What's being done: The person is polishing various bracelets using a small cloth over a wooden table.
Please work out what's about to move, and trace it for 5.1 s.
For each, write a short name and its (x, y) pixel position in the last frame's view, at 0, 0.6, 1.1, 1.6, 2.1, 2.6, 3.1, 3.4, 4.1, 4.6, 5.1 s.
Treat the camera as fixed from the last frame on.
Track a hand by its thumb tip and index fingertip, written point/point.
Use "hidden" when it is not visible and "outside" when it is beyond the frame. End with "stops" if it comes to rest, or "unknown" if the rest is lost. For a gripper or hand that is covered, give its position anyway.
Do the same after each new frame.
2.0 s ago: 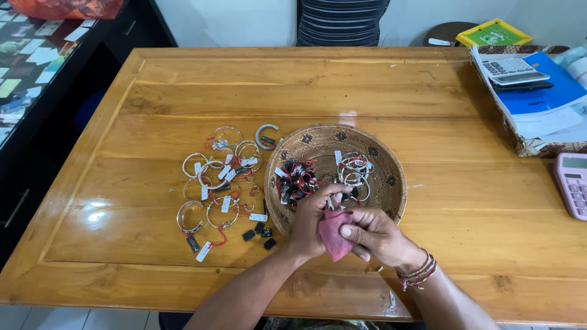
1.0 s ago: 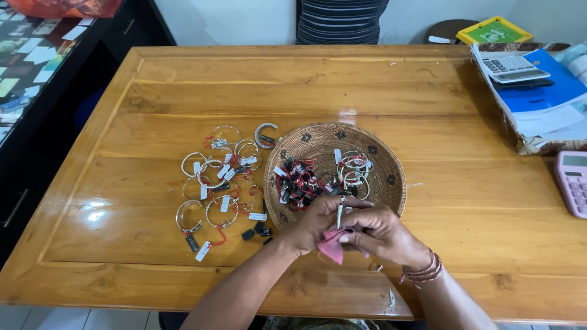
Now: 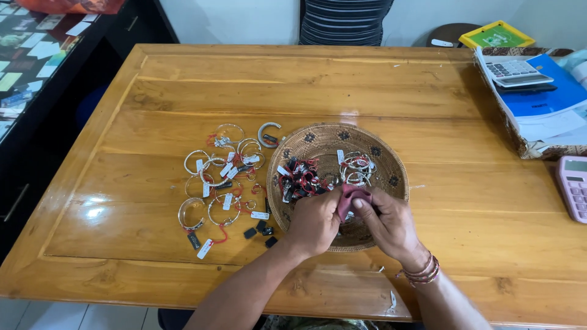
small pink polishing cloth: (349, 198) (350, 207) (356, 203) (358, 200) (336, 237) (347, 226) (345, 232) (351, 225) (356, 202) (360, 199) (362, 193)
left hand: (350, 202)/(350, 204) (352, 203)/(347, 218) (344, 201)/(354, 199) (343, 195)/(348, 203) (359, 226)/(355, 218) (357, 217)/(358, 208) (356, 222)/(356, 210) (356, 216)/(359, 204) (342, 200)/(349, 200) (350, 202)/(345, 212) (350, 202)/(343, 217)
right hand: (357, 201)/(351, 195) (362, 199)/(362, 225) (366, 196)/(360, 217) (368, 195)/(359, 213) (347, 229)/(337, 234) (357, 223)/(346, 228) (358, 228)/(351, 235) (363, 216)/(356, 233) (369, 196)/(361, 215) (370, 193)/(366, 214) (375, 190)/(372, 210)

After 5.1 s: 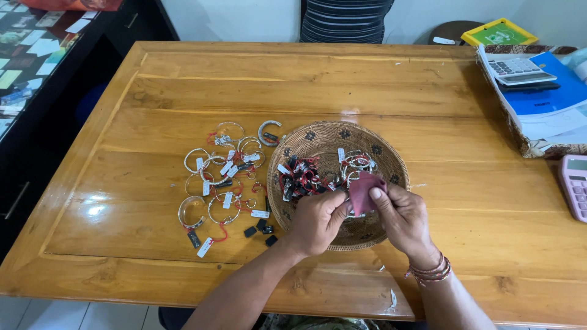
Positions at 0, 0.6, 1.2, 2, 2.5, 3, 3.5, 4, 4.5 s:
small pink polishing cloth: (363, 192) (361, 199) (360, 205) (363, 210) (384, 185) (359, 204) (360, 211) (358, 211) (359, 216)
silver bangle with white tag: (354, 207) (353, 211) (352, 213) (347, 208) (355, 206) (352, 207) (349, 212) (348, 216) (352, 220)
left hand: (351, 200)/(344, 215) (354, 199)/(352, 216) (352, 198)/(348, 215) (341, 192)/(349, 199) (341, 192)/(347, 199) (342, 191)/(346, 201) (346, 194)/(348, 207) (347, 194)/(353, 200) (352, 200)/(352, 214)
right hand: (376, 189)/(373, 209) (367, 190)/(362, 202) (365, 197)/(364, 223) (369, 201)/(361, 216) (392, 178)/(381, 200) (371, 194)/(363, 211) (366, 199)/(363, 217) stops

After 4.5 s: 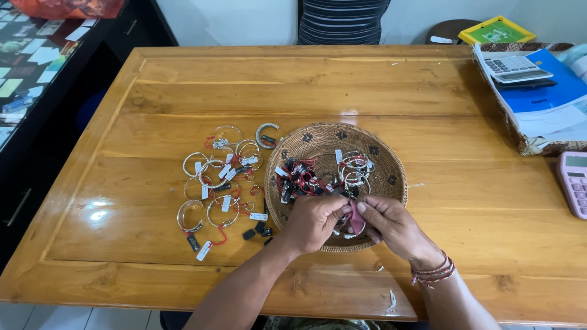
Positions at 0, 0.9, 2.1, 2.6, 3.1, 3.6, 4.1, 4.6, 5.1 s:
small pink polishing cloth: (356, 217) (353, 212) (358, 220) (353, 212) (347, 222) (334, 228) (337, 215) stops
silver bangle with white tag: (349, 221) (347, 215) (346, 214) (341, 205) (338, 207) (334, 211) (332, 205) (335, 206) hidden
left hand: (349, 202)/(348, 215) (340, 195)/(339, 212) (345, 198)/(346, 209) (345, 192)/(339, 199) (332, 190)/(337, 210) (328, 193)/(330, 212) (329, 190)/(327, 208) (335, 193)/(337, 209) (336, 194)/(341, 217)
right hand: (360, 201)/(356, 220) (360, 203)/(355, 221) (360, 205)/(358, 225) (361, 202)/(355, 223) (349, 217)/(345, 232) (341, 231)/(336, 243) (342, 215)/(335, 221) (345, 215)/(339, 225) (346, 214)/(343, 232)

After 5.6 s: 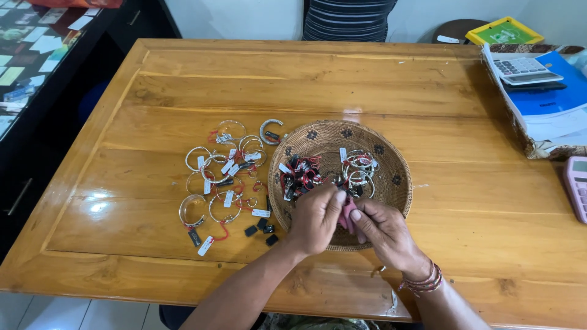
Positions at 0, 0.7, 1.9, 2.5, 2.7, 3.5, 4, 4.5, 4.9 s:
left hand: (339, 192)/(343, 215) (347, 196)/(345, 217) (344, 192)/(345, 214) (345, 194)/(345, 214) (333, 186)/(339, 211) (343, 191)/(347, 216) (345, 195)/(351, 215) (348, 194)/(353, 222) (346, 192)/(345, 223)

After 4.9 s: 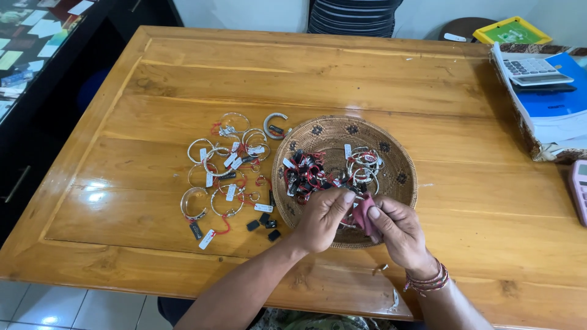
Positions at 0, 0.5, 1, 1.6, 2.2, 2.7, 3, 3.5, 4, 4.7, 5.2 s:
silver bangle with white tag: (353, 211) (355, 215) (355, 215) (354, 216) (353, 214) (353, 216) (353, 216) (353, 219) (354, 219) (354, 222) (354, 224)
left hand: (355, 190)/(352, 222) (359, 193)/(358, 223) (358, 196)/(358, 223) (357, 192)/(358, 222) (356, 191)/(354, 221) (358, 192)/(359, 223) (358, 193)/(359, 222) (358, 194)/(357, 224) (360, 201)/(358, 222) stops
right hand: (370, 208)/(364, 228) (366, 208)/(363, 229) (366, 210)/(362, 230) (367, 210)/(363, 230) (366, 210)/(363, 228) (366, 212)/(362, 228) (365, 213)/(362, 229) (364, 214)/(362, 229) (367, 215)/(360, 227) (365, 216)/(359, 228) (363, 219)/(362, 230)

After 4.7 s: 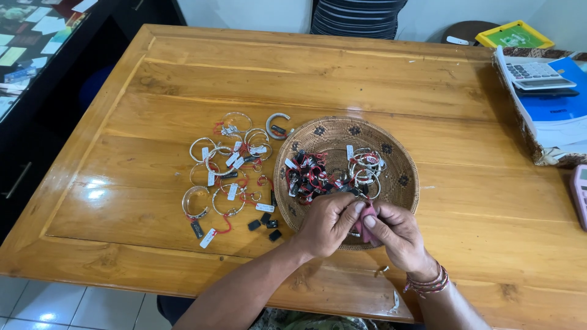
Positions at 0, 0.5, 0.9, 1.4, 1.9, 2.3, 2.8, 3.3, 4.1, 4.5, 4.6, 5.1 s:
small pink polishing cloth: (367, 223) (368, 223) (369, 222) (369, 220) (368, 224) (370, 221) (367, 213) (360, 212) (361, 208) (358, 210) (351, 209) (364, 227)
silver bangle with white tag: (356, 224) (356, 226) (356, 226) (355, 227) (355, 227) (356, 226) (355, 217) (352, 208) (350, 206) (350, 209) (349, 204) (355, 209)
left hand: (364, 205)/(364, 218) (364, 205)/(354, 222) (363, 204)/(354, 222) (363, 205)/(350, 223) (363, 204)/(351, 223) (362, 206)/(359, 220) (360, 202)/(356, 220) (352, 186)/(353, 219) (343, 192)/(342, 218) (341, 192)/(345, 217) (338, 191)/(345, 215) (346, 192)/(347, 221)
right hand: (368, 218)/(361, 229) (366, 221)/(364, 232) (364, 223)/(369, 234) (362, 225)/(375, 238) (365, 222)/(367, 236) (367, 219)/(367, 230) (373, 208)/(364, 218) (368, 206)/(355, 210) (366, 213)/(360, 216) (365, 214)/(358, 216) (360, 215)/(352, 212) (376, 225)/(366, 237)

